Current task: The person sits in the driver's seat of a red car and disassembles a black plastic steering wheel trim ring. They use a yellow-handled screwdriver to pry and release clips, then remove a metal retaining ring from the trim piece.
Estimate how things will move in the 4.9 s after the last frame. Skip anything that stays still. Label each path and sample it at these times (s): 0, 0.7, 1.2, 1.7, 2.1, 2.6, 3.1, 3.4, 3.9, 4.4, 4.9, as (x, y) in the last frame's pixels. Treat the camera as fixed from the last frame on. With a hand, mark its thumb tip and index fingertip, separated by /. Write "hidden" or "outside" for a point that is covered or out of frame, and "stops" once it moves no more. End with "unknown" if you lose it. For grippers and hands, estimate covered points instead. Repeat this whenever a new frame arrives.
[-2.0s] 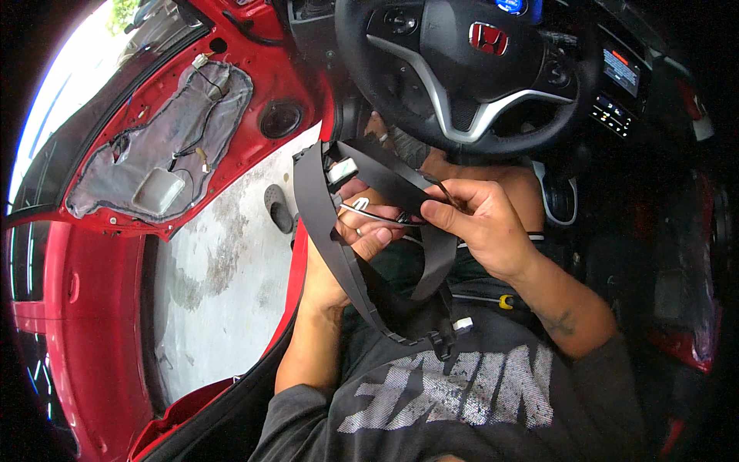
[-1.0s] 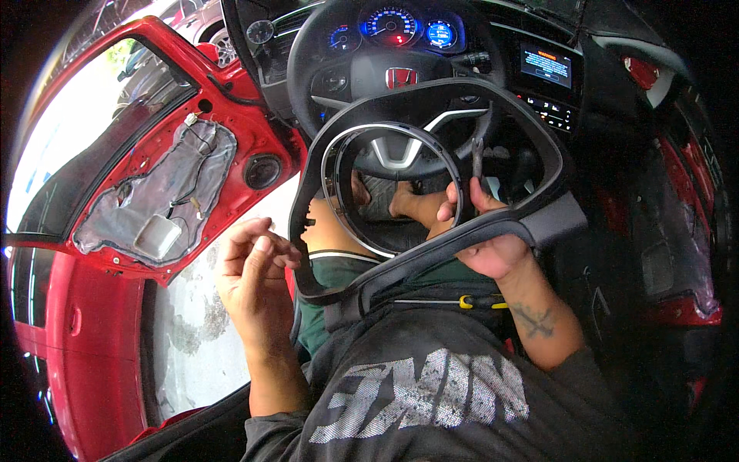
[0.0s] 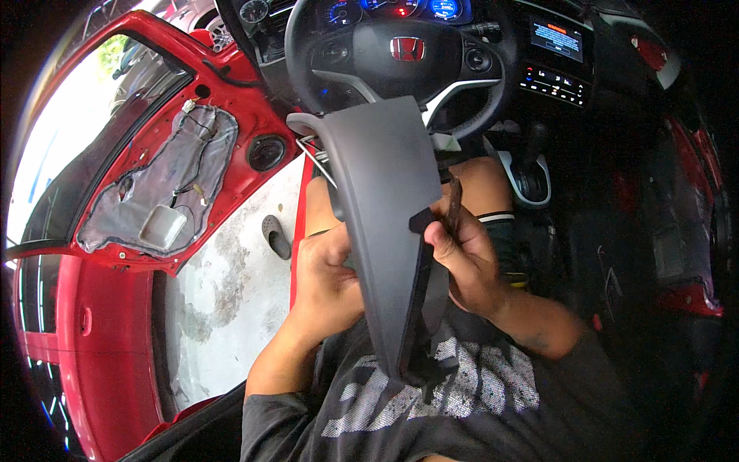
black plastic gauge bezel: (387, 225) (483, 179) (491, 209) (411, 235) (396, 253) stops
silver C-shaped trim ring: (329, 173) (248, 167) (307, 138) (287, 139) (281, 141) (306, 150) (315, 258) (359, 233) (394, 217) (403, 212) (401, 215)
slim metal pry tool: (454, 206) (541, 166) (549, 200) (463, 217) (473, 229) (504, 249) (480, 231) (452, 211) (473, 183) (490, 178) (489, 177)
left hand: (399, 257)/(394, 236) (263, 244)/(256, 224) (277, 217)/(278, 201) (275, 212)/(275, 197) (270, 212)/(271, 198) (300, 224)/(303, 213) (385, 249)/(387, 235) (418, 273)/(412, 267) (341, 229)/(346, 222) (344, 217)/(350, 211) (341, 220)/(338, 209)
right hand: (433, 229)/(411, 219) (541, 184)/(512, 185) (551, 215)/(532, 217) (466, 229)/(445, 238) (459, 244)/(449, 239) (511, 249)/(496, 241) (512, 224)/(509, 207) (421, 240)/(420, 208) (453, 204)/(448, 202) (467, 198)/(459, 194) (468, 198)/(462, 196)

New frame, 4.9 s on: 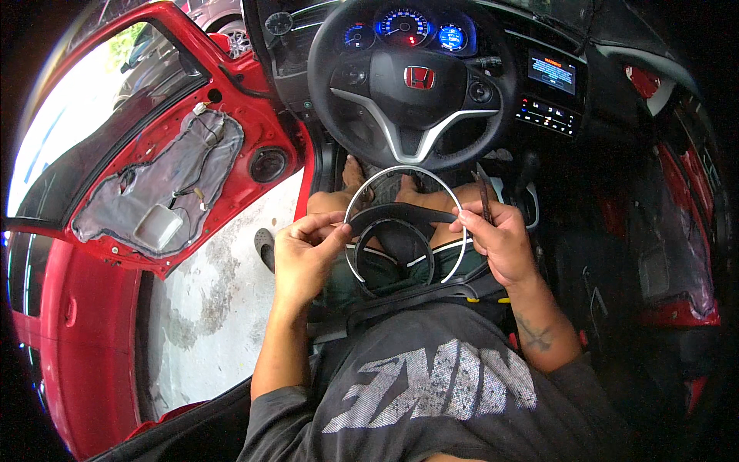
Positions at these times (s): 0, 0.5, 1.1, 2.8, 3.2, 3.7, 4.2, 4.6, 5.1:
black plastic gauge bezel: (398, 260) (398, 260) (398, 260) (414, 250) (519, 189) (578, 142) (629, 174) (639, 173) (617, 61)
silver C-shaped trim ring: (405, 225) (405, 219) (526, 190) (589, 305) stops
slim metal pry tool: (484, 196) (476, 198) (590, 179) hidden (609, 272) (618, 267) (625, 263) (652, 247) (639, 87)
left hand: (346, 229)/(344, 219) (353, 233)/(349, 216) (312, 222)/(309, 213) (310, 224)/(306, 213) (402, 158)/(401, 146) (533, 149)/(521, 139) (596, 150)/(585, 132) (573, 170)/(570, 134) outside
right hand: (464, 214)/(458, 213) (460, 212)/(453, 210) (575, 192)/(569, 186) (578, 238)/(571, 235) (615, 256)/(610, 255) (544, 271)/(576, 234) (604, 256)/(615, 244) (635, 231)/(636, 231) (627, 77)/(623, 80)

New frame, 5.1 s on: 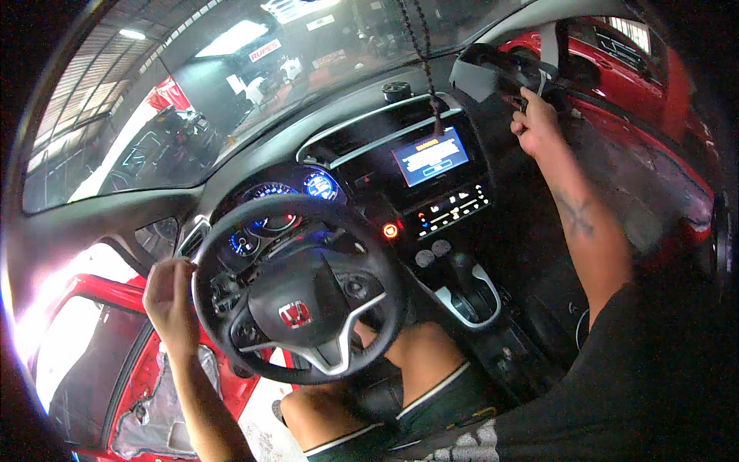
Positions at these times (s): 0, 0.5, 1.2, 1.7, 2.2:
black plastic gauge bezel: (502, 75) (466, 65) (473, 66) hidden hidden
slim metal pry tool: (540, 87) (487, 55) (520, 63) hidden hidden
left hand: (186, 264)/(191, 262) (283, 197)/(265, 215) (281, 204)/(272, 205) unknown
right hand: (523, 86)/(520, 94) (466, 59)/(465, 68) (510, 70)/(513, 77) (585, 389)/(591, 393) (592, 386)/(600, 380)

